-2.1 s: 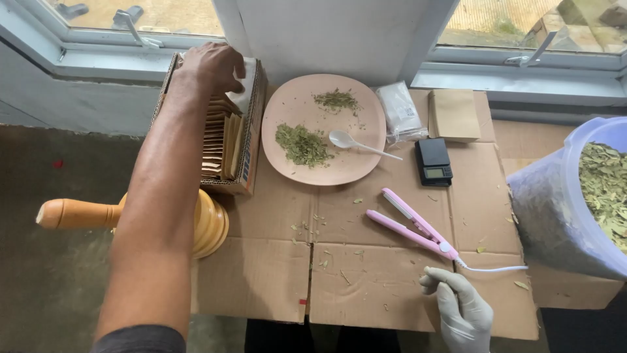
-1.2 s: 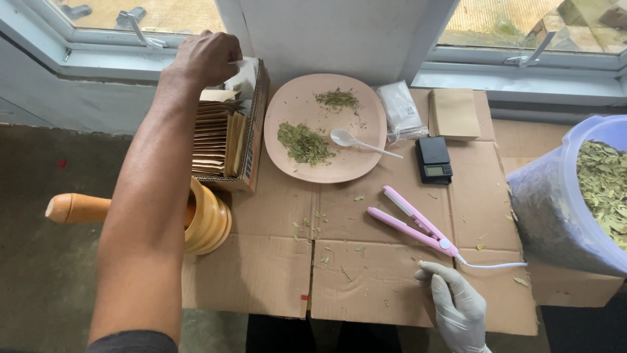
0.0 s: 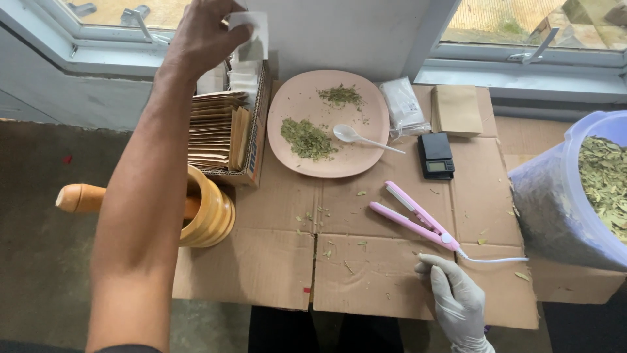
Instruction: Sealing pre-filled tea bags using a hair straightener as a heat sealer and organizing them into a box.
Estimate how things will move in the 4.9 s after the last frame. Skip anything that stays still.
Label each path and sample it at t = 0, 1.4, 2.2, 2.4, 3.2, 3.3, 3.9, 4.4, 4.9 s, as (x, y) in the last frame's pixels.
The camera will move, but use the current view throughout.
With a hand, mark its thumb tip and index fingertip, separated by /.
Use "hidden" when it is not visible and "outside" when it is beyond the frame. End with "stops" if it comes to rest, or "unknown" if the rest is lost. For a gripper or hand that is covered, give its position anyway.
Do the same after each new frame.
white filled tea bag: (250, 36) (365, 226) (350, 217) (351, 218) (358, 234) (359, 236) (361, 236) (362, 236) (359, 247)
pink hair straightener: (418, 219) (418, 219) (411, 216) (417, 229) (377, 241) (377, 240) (380, 238) (383, 245) (379, 250)
left hand: (248, 27)/(250, 24) (368, 234)/(368, 219) (348, 223)/(350, 213) (350, 224)/(351, 212) (359, 235)/(362, 223) (359, 234)/(362, 221) (352, 227)/(360, 214) (337, 210)/(346, 211) (335, 207)/(342, 212)
right hand: (435, 270)/(425, 259) (390, 217)/(394, 207) (412, 223)/(427, 197) (416, 238)/(431, 208) (377, 249)/(385, 224) (378, 247)/(385, 224) (384, 244)/(388, 229) (391, 250)/(393, 237) (388, 256)/(390, 243)

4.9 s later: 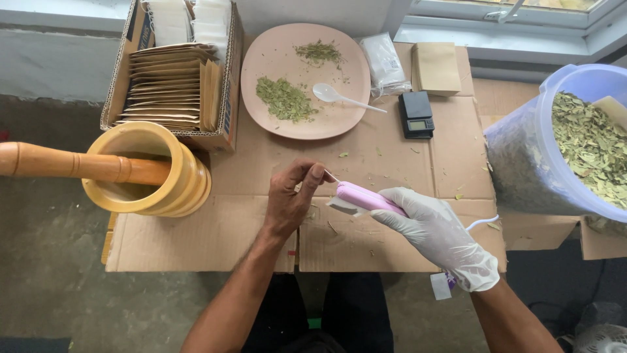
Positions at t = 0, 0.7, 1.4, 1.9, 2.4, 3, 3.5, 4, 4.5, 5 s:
white filled tea bag: (346, 206) (351, 195) (347, 194) (342, 192) stops
pink hair straightener: (372, 200) (379, 192) (374, 183) (368, 179) stops
left hand: (321, 165)/(328, 171) (307, 160)/(342, 159) (344, 196)/(350, 188) (347, 190)/(352, 186) (348, 192)/(352, 188) stops
right hand: (375, 212)/(376, 201) (382, 205)/(382, 193) (378, 196)/(377, 186) (369, 190)/(369, 182) stops

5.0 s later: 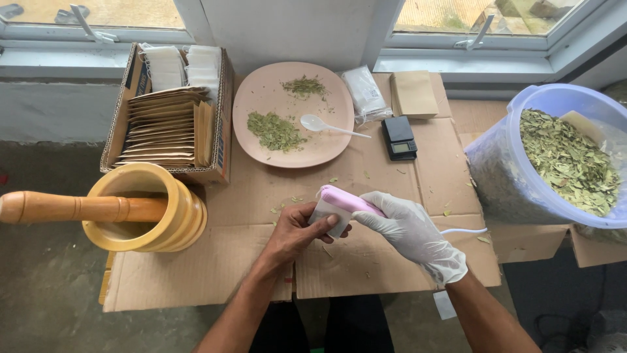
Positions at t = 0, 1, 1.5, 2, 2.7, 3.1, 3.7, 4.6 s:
white filled tea bag: (330, 217) (320, 200) stops
pink hair straightener: (354, 203) (395, 183) (386, 188) (383, 191) (381, 192) (381, 192) (396, 197) (396, 197)
left hand: (338, 219)/(341, 213) (324, 206)/(326, 204) (323, 206)/(325, 203) (324, 206)/(326, 202) (324, 205)/(325, 203) (323, 206)/(325, 204) stops
right hand: (356, 213)/(356, 205) (386, 200)/(397, 171) (376, 203)/(385, 173) (374, 207)/(384, 174) (373, 211)/(385, 174) (372, 212)/(386, 175) (436, 117)/(431, 90) (426, 109)/(421, 105)

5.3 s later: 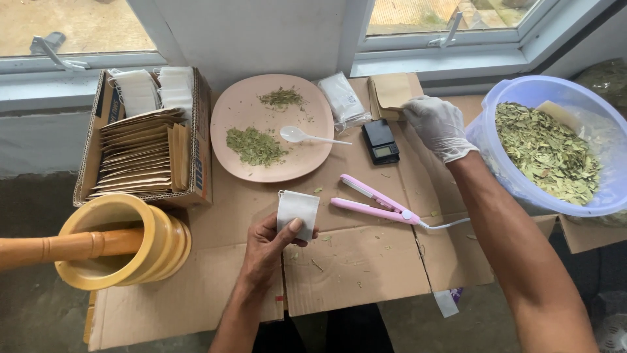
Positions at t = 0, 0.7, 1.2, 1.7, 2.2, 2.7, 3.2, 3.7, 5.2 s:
white filled tea bag: (297, 215) (299, 214) (311, 224) (313, 220) (323, 230) (328, 234) (323, 240) (378, 199) hidden
brown paper pouch: (394, 91) (402, 87) (396, 86) (325, 199) (314, 223) (319, 222) (319, 222) (328, 232) (330, 240)
left hand: (301, 221)/(304, 216) (301, 224)/(305, 215) (314, 236)/(319, 228) (317, 234)/(318, 225) (325, 241)/(329, 233) (329, 246)/(326, 251) (330, 249)/(333, 248) (319, 244)/(331, 227) (323, 240)/(311, 204)
right hand: (407, 110)/(405, 109) (418, 99)/(416, 96) (416, 88)/(410, 81) (334, 199)/(327, 194) (326, 205)/(317, 194) (329, 241)/(327, 221) (323, 239)/(327, 234) (389, 198)/(373, 167) (346, 237)/(348, 243)

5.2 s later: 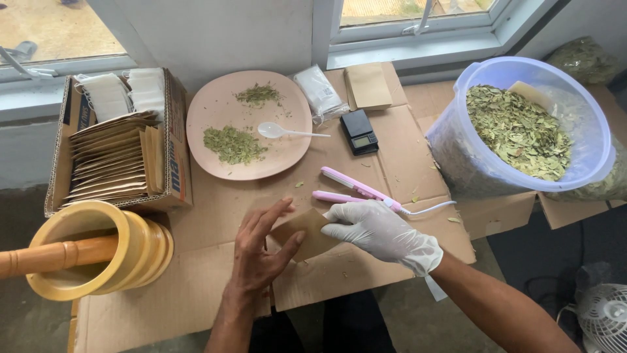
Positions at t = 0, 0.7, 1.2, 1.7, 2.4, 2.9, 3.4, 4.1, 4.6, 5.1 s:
brown paper pouch: (306, 232) (314, 230) (321, 229) (320, 228) (319, 234) (320, 234) (327, 241) (328, 236) (322, 211) (322, 216)
left hand: (303, 233)/(288, 198) (323, 246)/(322, 210) (325, 248)/(320, 209) (323, 252)/(324, 193) (306, 247)/(326, 198) (322, 245)/(326, 200) (324, 255)/(334, 208) (326, 253)/(336, 199) (282, 208)/(290, 197) (284, 217)/(290, 211)
right hand: (326, 229)/(329, 235) (316, 218)/(327, 228) (325, 213)/(342, 231) (341, 214)/(361, 222) (327, 229)/(320, 226) (346, 217)/(331, 210) (354, 199)/(329, 191) (328, 207)/(318, 194) (323, 212)/(316, 194) (329, 188)/(322, 189)

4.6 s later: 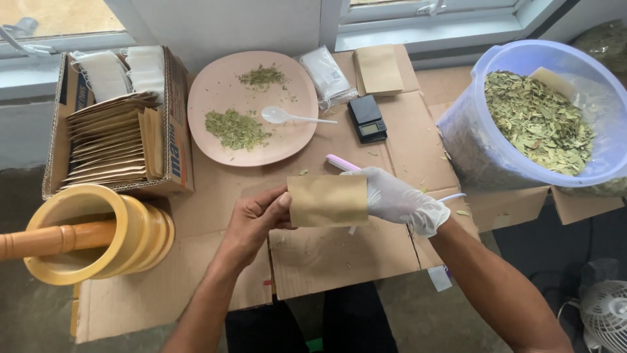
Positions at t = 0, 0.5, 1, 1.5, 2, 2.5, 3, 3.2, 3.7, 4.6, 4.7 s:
white filled tea bag: hidden hidden hidden (351, 213) (356, 198) (339, 193) (340, 187) (338, 187) (329, 190) hidden hidden
brown paper pouch: (327, 200) (327, 205) (329, 213) (320, 208) (318, 208) (313, 206) (311, 202) (308, 201) (305, 200) stops
left hand: (286, 196)/(294, 185) (288, 205)/(295, 199) (336, 247)/(325, 173) (323, 228)/(321, 174) (325, 229)/(318, 174) (323, 228)/(310, 172) (316, 222)/(301, 168) (316, 218)/(299, 167) (314, 210)/(298, 169) (307, 210)/(300, 167) (306, 208)/(300, 168)
right hand: (329, 201)/(322, 183) (335, 176)/(328, 178) (333, 188)/(331, 179) (329, 198)/(331, 190) (350, 171)/(343, 186) (334, 186)/(329, 178) (328, 197)/(343, 125) (332, 194)/(349, 133) (320, 197)/(318, 179) (317, 196)/(305, 183) (316, 193)/(304, 179)

